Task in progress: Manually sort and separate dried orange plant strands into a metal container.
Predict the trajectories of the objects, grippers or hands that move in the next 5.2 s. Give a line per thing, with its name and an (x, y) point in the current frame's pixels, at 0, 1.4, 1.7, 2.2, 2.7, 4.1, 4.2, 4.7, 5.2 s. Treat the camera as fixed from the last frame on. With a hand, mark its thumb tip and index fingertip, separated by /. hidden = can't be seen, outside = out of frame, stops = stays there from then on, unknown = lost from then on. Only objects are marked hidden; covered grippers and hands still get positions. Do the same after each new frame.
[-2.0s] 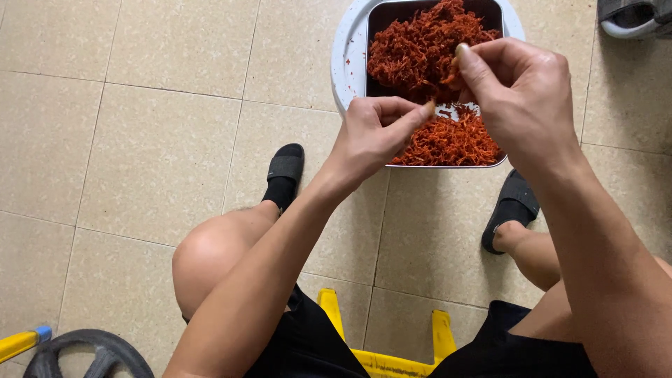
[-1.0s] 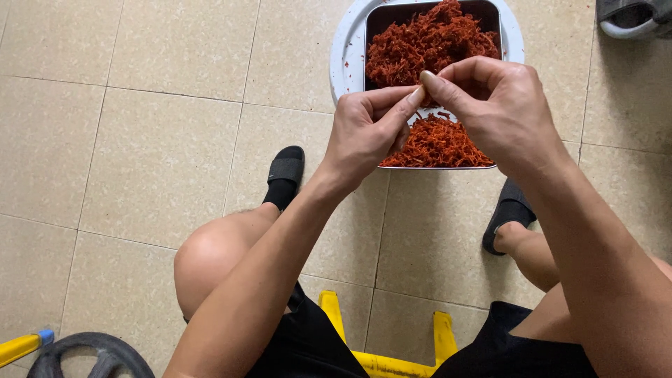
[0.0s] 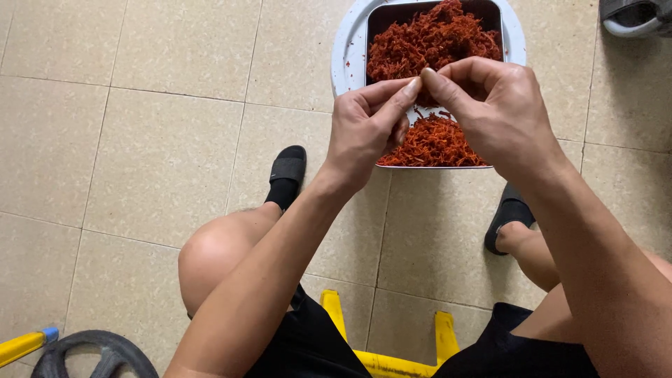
left hand: (412, 88)/(424, 81) (417, 93)/(426, 87) (407, 88)/(415, 84) (417, 95)/(427, 96) (398, 86)/(402, 82) (421, 98)/(428, 94) (412, 95)/(417, 90) (412, 90)/(420, 85) (397, 82)/(402, 79)
right hand: (430, 83)/(430, 85) (428, 82)/(429, 88) (444, 72)/(447, 67) (424, 86)/(431, 87) (434, 87)/(436, 96) (428, 86)/(434, 87) (425, 87)/(429, 92) (432, 86)/(436, 72) (441, 78)/(439, 86)

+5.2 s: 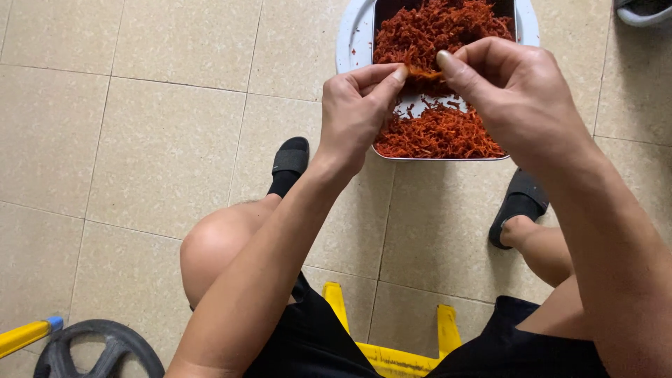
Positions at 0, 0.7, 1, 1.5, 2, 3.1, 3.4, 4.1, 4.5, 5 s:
small clump of dried orange strands: (422, 72) (441, 76) (445, 80) (427, 80) (425, 77) (427, 80) (420, 81) (430, 79) (440, 72) (432, 72)
left hand: (400, 72)/(405, 69) (426, 79)/(435, 87) (434, 90)/(446, 86) (427, 89)/(438, 86) (412, 77)/(419, 78) (418, 82)/(424, 80) (414, 86)/(422, 78) (423, 86)/(431, 81) (428, 82)/(434, 69) (423, 79)/(429, 71)
right hand: (446, 68)/(443, 76) (450, 60)/(447, 75) (449, 59)/(449, 74) (438, 74)/(442, 74) (449, 84)/(450, 87) (443, 68)/(445, 76) (434, 82)/(431, 91) (443, 73)/(430, 86) (451, 59)/(439, 71) (444, 64)/(440, 62)

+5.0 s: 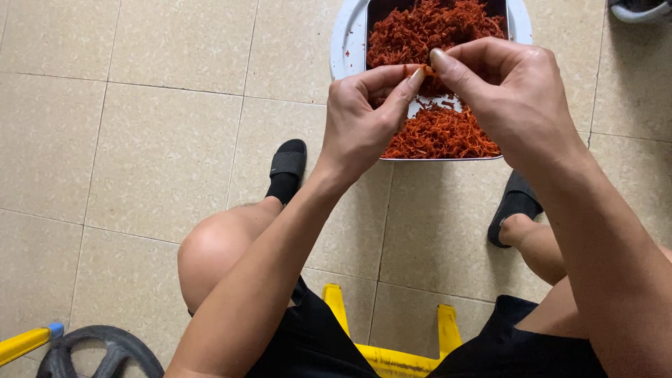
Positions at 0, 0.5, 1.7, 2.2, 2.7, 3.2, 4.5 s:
left hand: (419, 77)/(425, 70) (418, 79)/(424, 74) (420, 86)/(431, 78) (422, 87)/(430, 74) (403, 75)/(409, 70) (415, 83)/(423, 67) (408, 76)/(416, 68)
right hand: (440, 62)/(436, 60) (434, 69)/(427, 79) (430, 69)/(434, 73) (430, 73)/(434, 76) (440, 63)/(438, 55) (427, 71)/(425, 76) (433, 74)/(428, 62)

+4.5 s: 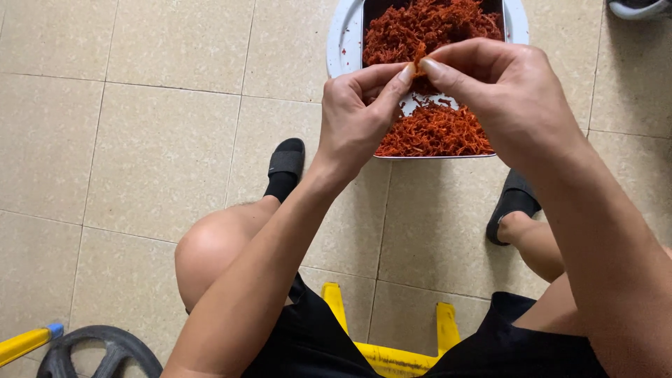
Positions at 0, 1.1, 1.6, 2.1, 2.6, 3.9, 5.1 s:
small clump of dried orange strands: (418, 65) (422, 73) (412, 63) (422, 72) (420, 72) (427, 102) hidden
left hand: (408, 74)/(416, 66) (415, 79)/(420, 71) (403, 72)/(405, 66) (419, 77)/(427, 68) (409, 75)/(414, 70) (419, 102)/(408, 108) (404, 59)/(428, 75)
right hand: (433, 71)/(429, 60) (423, 65)/(424, 73) (470, 42)/(457, 64) (429, 66)/(426, 67) (436, 62)/(432, 69) (443, 114)/(438, 92) (435, 75)/(434, 78)

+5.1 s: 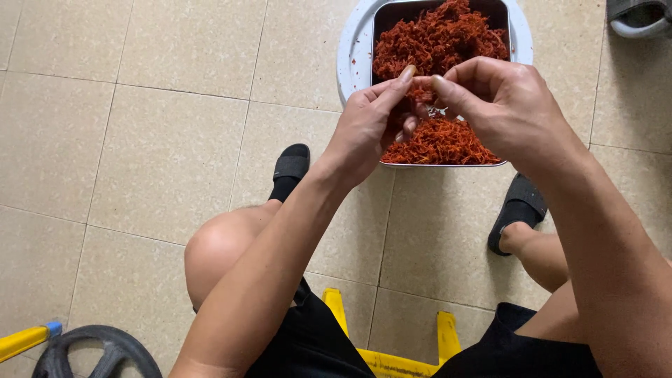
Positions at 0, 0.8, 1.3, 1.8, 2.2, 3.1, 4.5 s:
small clump of dried orange strands: (416, 96) (440, 77) (434, 88) (432, 85) (436, 81) (431, 88) (429, 86)
left hand: (407, 74)/(429, 89) (424, 97)/(431, 82) (422, 97)/(429, 85) (410, 84)/(429, 88) (424, 92)/(433, 89) (420, 92)/(427, 88) (418, 90)/(431, 94)
right hand: (436, 89)/(435, 92) (457, 64)/(444, 71) (461, 64)/(455, 66) (449, 80)/(450, 76) (451, 75)/(443, 78) (437, 82)/(437, 82) (440, 82)/(440, 86)

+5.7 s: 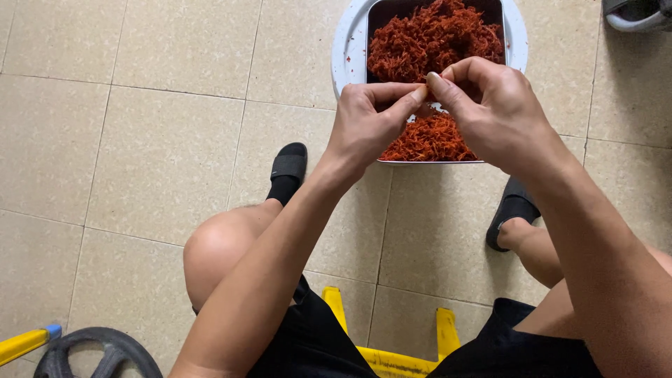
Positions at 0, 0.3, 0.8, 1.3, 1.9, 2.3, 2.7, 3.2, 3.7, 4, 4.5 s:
small clump of dried orange strands: (427, 88) (424, 85) (441, 72) (438, 69) (434, 77) (433, 86) (423, 78) (431, 88) (421, 85) (429, 89) (413, 88)
left hand: (421, 93)/(426, 87) (409, 84)/(413, 84) (409, 71)/(411, 96) (420, 82)/(432, 71) (425, 88)/(431, 79) (426, 95)/(432, 83) (417, 84)/(420, 76) (427, 96)/(434, 84) (415, 88)/(417, 85) (426, 93)/(433, 89) (403, 68)/(424, 95)
right hand: (432, 83)/(434, 91) (441, 83)/(439, 91) (458, 65)/(448, 74) (456, 64)/(443, 73) (454, 63)/(450, 62) (437, 81)/(442, 87) (465, 57)/(463, 58) (438, 82)/(443, 81) (479, 45)/(470, 57) (439, 75)/(439, 72) (432, 86)/(430, 79)

